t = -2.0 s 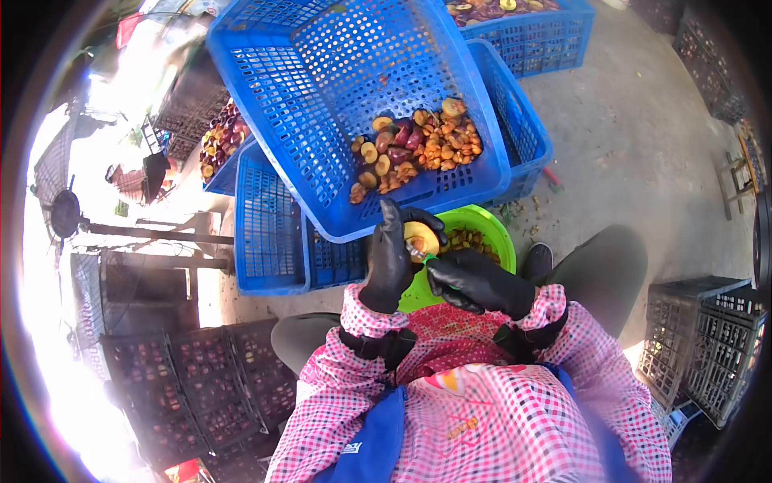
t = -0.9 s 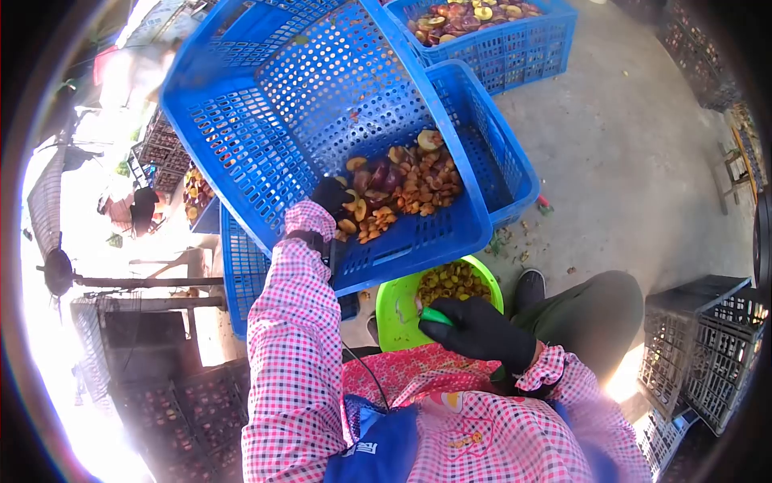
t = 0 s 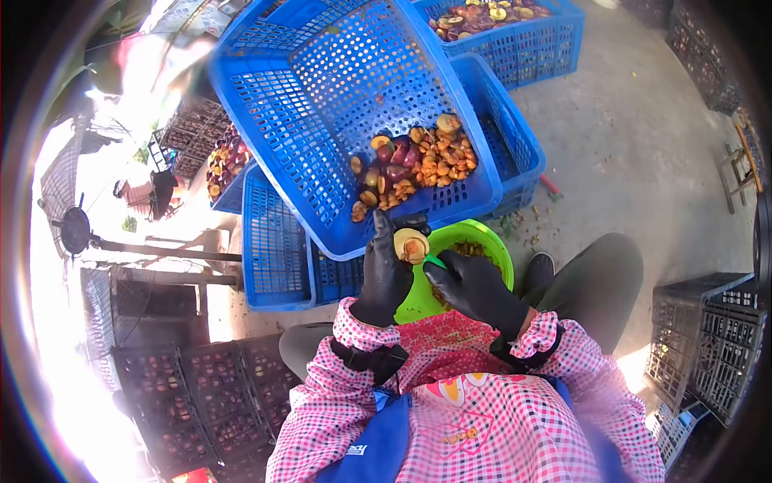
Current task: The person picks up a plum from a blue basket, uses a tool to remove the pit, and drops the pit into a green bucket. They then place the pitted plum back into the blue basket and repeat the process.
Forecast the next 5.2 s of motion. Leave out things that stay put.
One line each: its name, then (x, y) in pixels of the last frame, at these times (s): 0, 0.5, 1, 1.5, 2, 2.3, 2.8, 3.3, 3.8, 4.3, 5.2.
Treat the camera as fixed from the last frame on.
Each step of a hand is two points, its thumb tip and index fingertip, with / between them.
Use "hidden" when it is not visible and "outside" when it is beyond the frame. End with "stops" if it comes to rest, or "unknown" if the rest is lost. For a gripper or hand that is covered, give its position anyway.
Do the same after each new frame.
green-handled pitting tool: (431, 258) (433, 266) (425, 299) (435, 271) (473, 209) (491, 198) (453, 235) (447, 246) (443, 267) (426, 284) (458, 224)
plum half: hidden hidden hidden hidden hidden hidden (435, 224) (437, 231) (434, 235) (265, 223) hidden
left hand: (419, 238)/(407, 212) (387, 206)/(429, 237) (247, 216)/(275, 212) (411, 173)/(396, 163) (429, 172)/(414, 171) (419, 188)/(416, 186) (408, 198)/(440, 204) (412, 200)/(446, 215) (402, 210)/(444, 217) (273, 204)/(272, 215) (426, 189)/(437, 188)
right hand: (429, 271)/(439, 271) (433, 272)/(443, 299) (428, 311)/(440, 307) (438, 288)/(445, 283) (473, 220)/(463, 236) (488, 212)/(474, 225) (452, 249)/(461, 245) (444, 261)/(447, 257) (449, 254)/(443, 293) (431, 292)/(437, 310) (455, 240)/(459, 235)

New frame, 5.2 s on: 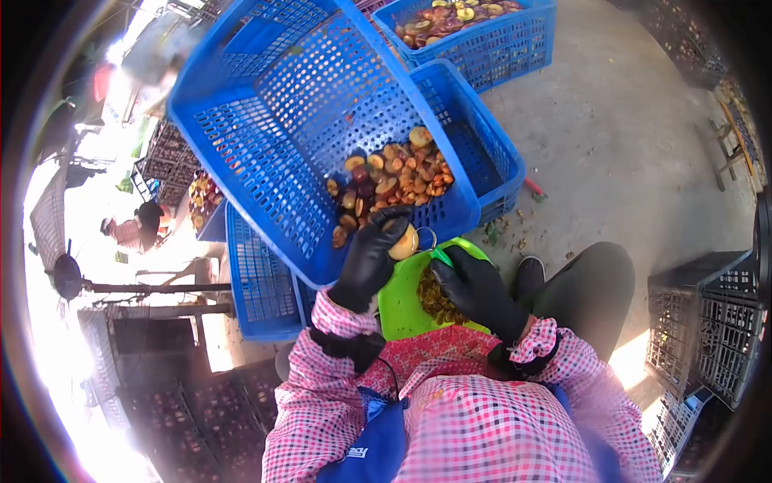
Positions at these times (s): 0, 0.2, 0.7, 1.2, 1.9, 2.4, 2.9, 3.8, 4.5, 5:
green-handled pitting tool: (435, 251) (428, 267) (425, 277) (419, 309) (430, 278) (422, 273) (423, 270) (405, 317) (417, 286) (420, 276)
plum half: (403, 242) (409, 262) (411, 265) (383, 268) hidden hidden hidden hidden hidden hidden
plum half: hidden hidden hidden hidden (389, 187) (400, 253) (407, 259) hidden hidden hidden
left hand: (398, 219)/(411, 214) (382, 239)/(412, 241) (382, 240)/(416, 244) (334, 249)/(383, 246) (394, 193)/(391, 178) (380, 238)/(406, 237) (380, 242)/(417, 248) (241, 262)/(256, 256) (358, 225)/(362, 205) (380, 251)/(409, 248)
right hand: (434, 269)/(438, 261) (424, 284)/(435, 277) (420, 290)/(426, 285) (423, 302)/(430, 338) (427, 292)/(430, 296) (420, 285)/(431, 278) (421, 284)/(428, 276) (409, 318)/(427, 341) (415, 300)/(422, 308) (422, 291)/(432, 282)

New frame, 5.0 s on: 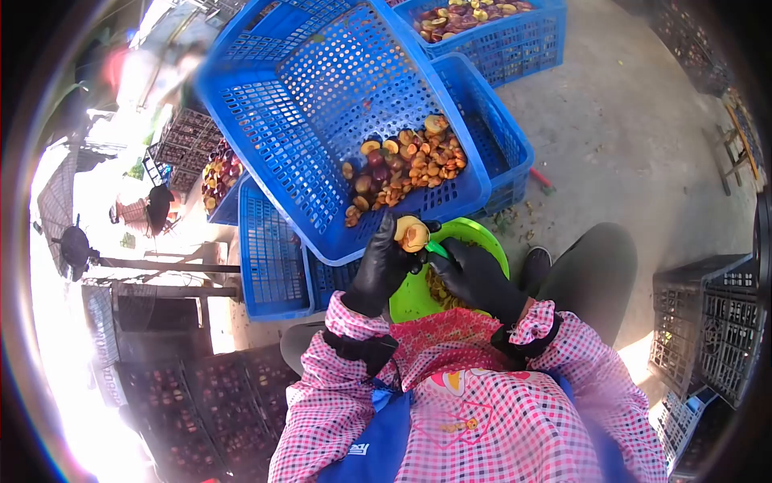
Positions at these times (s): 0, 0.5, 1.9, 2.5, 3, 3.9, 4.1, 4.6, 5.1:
green-handled pitting tool: (432, 246) (432, 253) (448, 254) (503, 184) (479, 198) (433, 255) (436, 252) (429, 259) (425, 268)
plum half: hidden hidden hidden hidden (437, 211) (396, 250) (414, 244) (408, 251) (407, 256)
left hand: (395, 218)/(422, 218) (386, 216)/(428, 223) (457, 146)/(465, 149) (459, 158)/(477, 168) (434, 210)/(445, 208) (387, 247)/(397, 228) (388, 239)/(413, 226) (377, 234)/(417, 233) (363, 227)/(417, 242)
right hand: (433, 260)/(443, 253) (430, 266)/(433, 265) (444, 265)/(442, 271) (499, 191)/(485, 210) (475, 202)/(463, 220) (435, 269)/(437, 265) (435, 267)/(443, 263) (429, 275)/(441, 272) (423, 280)/(438, 281)

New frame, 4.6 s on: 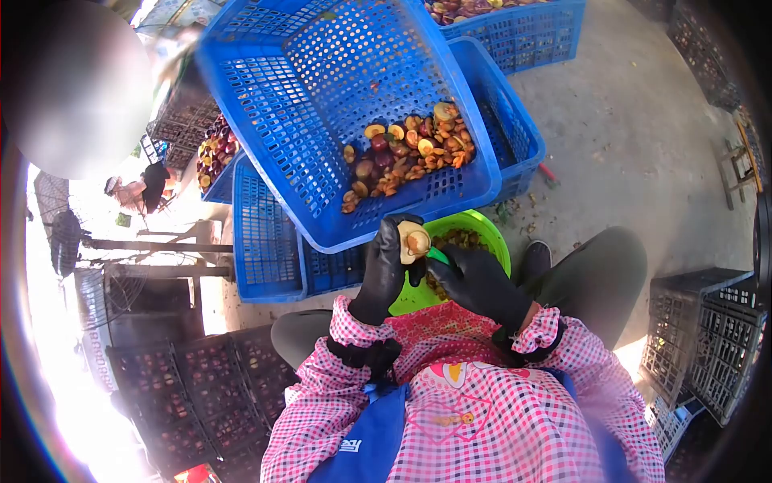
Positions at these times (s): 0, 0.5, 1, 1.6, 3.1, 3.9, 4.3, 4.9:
green-handled pitting tool: (432, 251) (427, 260) (425, 264) (431, 283) (446, 230) (442, 280) (438, 259) (456, 212)
plum half: (411, 242) (409, 247) (410, 249) (385, 237) hidden hidden hidden hidden
plum half: hidden hidden hidden hidden (430, 217) (399, 193) hidden hidden
left hand: (379, 222)/(421, 222) (364, 213)/(420, 232) (367, 199)/(424, 224) (329, 209)/(379, 212) (405, 191)/(443, 204) (345, 166)/(411, 169) (404, 115)/(400, 107) (412, 178)/(417, 163)
right hand: (431, 267)/(444, 265) (425, 273)/(440, 274) (423, 276)/(434, 281) (436, 279)/(435, 312) (443, 246)/(448, 232) (447, 268)/(437, 301) (440, 274)/(449, 274) (454, 228)/(459, 225)

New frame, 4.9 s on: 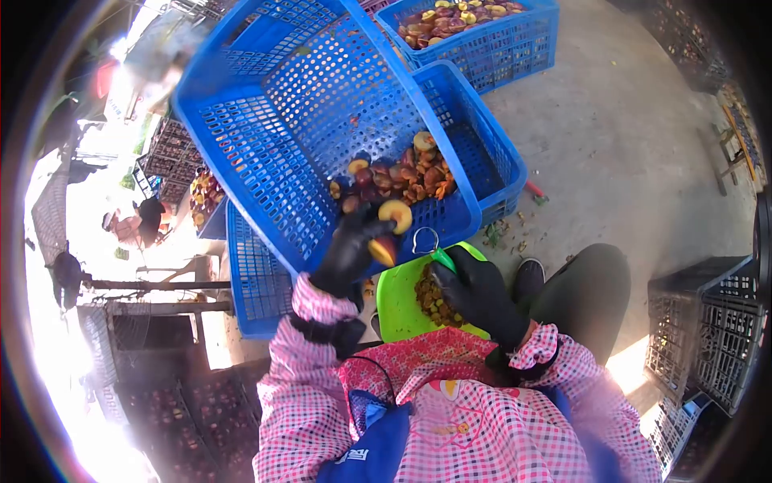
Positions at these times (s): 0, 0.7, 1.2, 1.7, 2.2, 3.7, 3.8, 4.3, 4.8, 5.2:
green-handled pitting tool: (435, 252) (419, 286) (420, 294) (415, 330) (425, 303) (424, 288) (422, 290) (414, 311) (441, 267) (435, 258)
plum half: (394, 216) (402, 276) (408, 284) (344, 272) hidden hidden hidden hidden hidden hidden
plum half: (382, 250) (402, 311) (402, 318) (359, 305) hidden hidden hidden hidden hidden hidden
plum half: hidden hidden hidden hidden hidden (408, 276) (410, 277) (366, 205) hidden hidden
left hand: (391, 221)/(397, 204) (373, 255)/(415, 263) (382, 254)/(421, 274) (302, 268)/(339, 260) (374, 167)/(373, 160) (378, 244)/(422, 264) (378, 242)/(424, 269) (344, 160)/(375, 182) (394, 168)/(384, 168) (397, 263)/(418, 261)
right hand: (434, 269)/(440, 263) (418, 301)/(427, 296) (419, 303)/(432, 327) (418, 328)/(427, 359) (426, 323)/(437, 313) (421, 297)/(432, 300) (422, 297)/(433, 311) (419, 323)/(423, 337) (431, 291)/(431, 289) (426, 279)/(439, 265)

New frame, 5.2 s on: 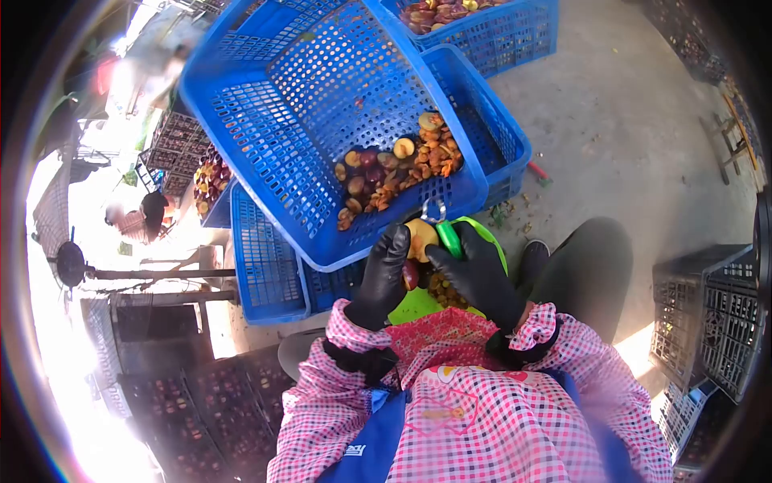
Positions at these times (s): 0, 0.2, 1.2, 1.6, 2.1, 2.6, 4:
green-handled pitting tool: (443, 227) (424, 262) (435, 279) (418, 285) (436, 250) (433, 240) (441, 249)
plum half: (420, 239) (407, 245) (423, 245) (242, 249) hidden hidden hidden
plum half: (403, 149) (403, 149) (403, 149) (403, 149) (405, 182) (408, 219) hidden
left hand: (405, 233)/(426, 233) (377, 231)/(414, 236) (387, 232)/(427, 223) (249, 233)/(232, 228) (413, 149)/(403, 135) (395, 198)/(416, 203) (427, 126)/(422, 125)
right hand: (434, 247)/(447, 235) (422, 276)/(440, 265) (439, 267)/(443, 304) (421, 298)/(434, 303) (436, 264)/(446, 263) (430, 257)/(438, 251) (443, 264)/(444, 268)

